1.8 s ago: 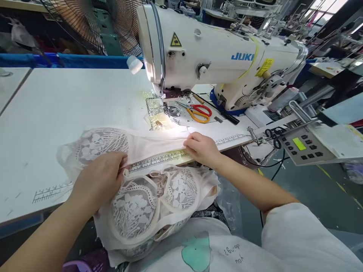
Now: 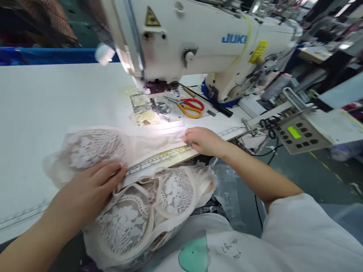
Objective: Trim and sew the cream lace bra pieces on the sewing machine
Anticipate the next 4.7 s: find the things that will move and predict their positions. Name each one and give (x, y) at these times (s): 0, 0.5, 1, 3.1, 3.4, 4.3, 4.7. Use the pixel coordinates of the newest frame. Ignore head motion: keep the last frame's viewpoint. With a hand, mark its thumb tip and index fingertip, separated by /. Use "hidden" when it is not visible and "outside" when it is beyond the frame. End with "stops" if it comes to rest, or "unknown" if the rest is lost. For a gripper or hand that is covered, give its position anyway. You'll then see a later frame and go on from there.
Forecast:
cream lace bra: (116, 150) (121, 146) (120, 148) (125, 144) (122, 144) (114, 147) (113, 153)
right hand: (192, 142)/(187, 148) (187, 141)/(187, 142) (187, 140)/(185, 145) (196, 134)/(192, 136) (191, 149)/(188, 153) (142, 168)/(135, 161) (147, 171)/(142, 168)

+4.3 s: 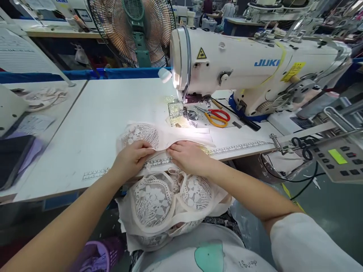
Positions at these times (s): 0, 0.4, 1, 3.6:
left hand: (149, 152)/(155, 155) (147, 160)/(157, 161) (153, 160)/(159, 160) (148, 161)/(155, 161)
right hand: (171, 159)/(166, 152) (174, 162)/(170, 159) unknown

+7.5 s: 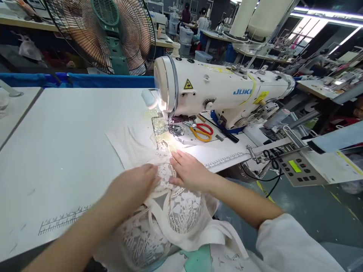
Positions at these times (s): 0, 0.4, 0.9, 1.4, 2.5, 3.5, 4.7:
cream lace bra: (170, 193) (167, 186) (162, 187) (160, 191) (140, 187) stops
small flat grey metal blade: (220, 138) (220, 138) (222, 137) (162, 156) (102, 143) (107, 146) (102, 146)
right hand: (167, 181)/(168, 160) (189, 177)/(186, 165) (219, 140)/(219, 141) (160, 158)/(167, 162) (104, 145)/(103, 145) (112, 150)/(113, 153) (108, 151)/(108, 152)

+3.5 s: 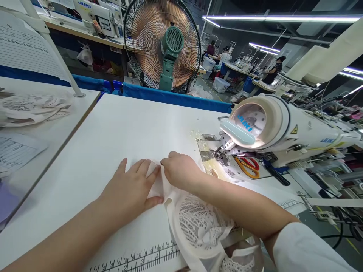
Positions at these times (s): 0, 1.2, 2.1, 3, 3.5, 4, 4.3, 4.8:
small flat grey metal blade: (161, 162) (155, 160) (158, 163) (165, 163) (161, 166) (171, 167) stops
left hand: (159, 195)/(158, 168) (160, 197)/(158, 173) (160, 196)/(162, 174) (159, 205)/(162, 174) (158, 208)/(163, 176) (158, 205)/(163, 174) stops
right hand: (168, 169)/(164, 171) (161, 169)/(159, 169) (166, 171)/(163, 170) (172, 168)/(167, 167) (169, 174)/(166, 173) (180, 172)/(175, 173) (176, 172)/(171, 173) (176, 172)/(172, 172)

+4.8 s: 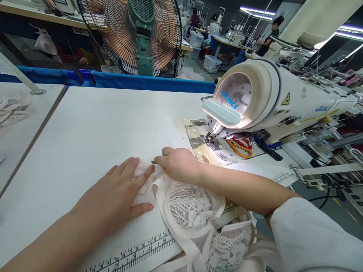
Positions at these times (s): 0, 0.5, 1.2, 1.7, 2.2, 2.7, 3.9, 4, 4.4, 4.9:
cream lace bra: (193, 215) (194, 214) (206, 248) (202, 248) (202, 247) (203, 246) (204, 245) (205, 246) (204, 236) (207, 243)
small flat grey metal blade: (154, 162) (168, 162) (197, 232) (164, 182) (159, 182) (170, 181) (176, 185) (181, 188) (202, 187) (180, 187)
left hand: (146, 199)/(150, 170) (145, 196)/(149, 168) (174, 204)/(165, 185) (177, 217)/(175, 196) (175, 215)/(174, 198) (175, 214)/(177, 193) (175, 214)/(177, 192) (176, 214)/(178, 192) (182, 215)/(177, 195) (189, 217)/(192, 195)
right hand: (162, 165)/(159, 166) (181, 165)/(174, 166) (203, 239)/(193, 234) (174, 186)/(170, 186) (171, 193)/(166, 189) (185, 190)/(177, 187) (190, 193)/(184, 194) (196, 195)/(191, 197) (209, 189)/(207, 193) (191, 193)/(186, 192)

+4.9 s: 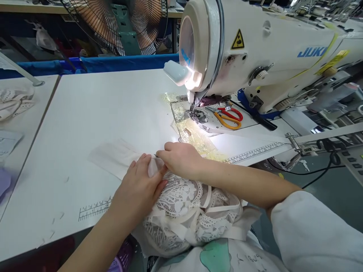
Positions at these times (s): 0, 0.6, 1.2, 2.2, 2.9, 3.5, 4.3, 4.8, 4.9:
cream lace bra: (176, 196) (177, 196) (178, 192) (180, 197) (179, 192) (174, 189) (183, 188) (182, 184) (182, 184)
small flat grey metal blade: (156, 156) (163, 155) (172, 156) (163, 157) (171, 158) (194, 148) (165, 147) (179, 148) (180, 148)
left hand: (162, 178)/(167, 162) (163, 178)/(167, 163) (164, 178)/(167, 163) (164, 178)/(167, 163) (164, 177)/(167, 162) (156, 165)/(162, 156) (182, 174)/(176, 158) stops
right hand: (165, 160)/(163, 160) (177, 160)/(172, 160) (186, 161)/(180, 162) (176, 161)/(172, 163) (184, 159)/(177, 161) (197, 149)/(199, 155) (174, 154)/(173, 155) (189, 153)/(186, 154) (189, 151)/(184, 152)

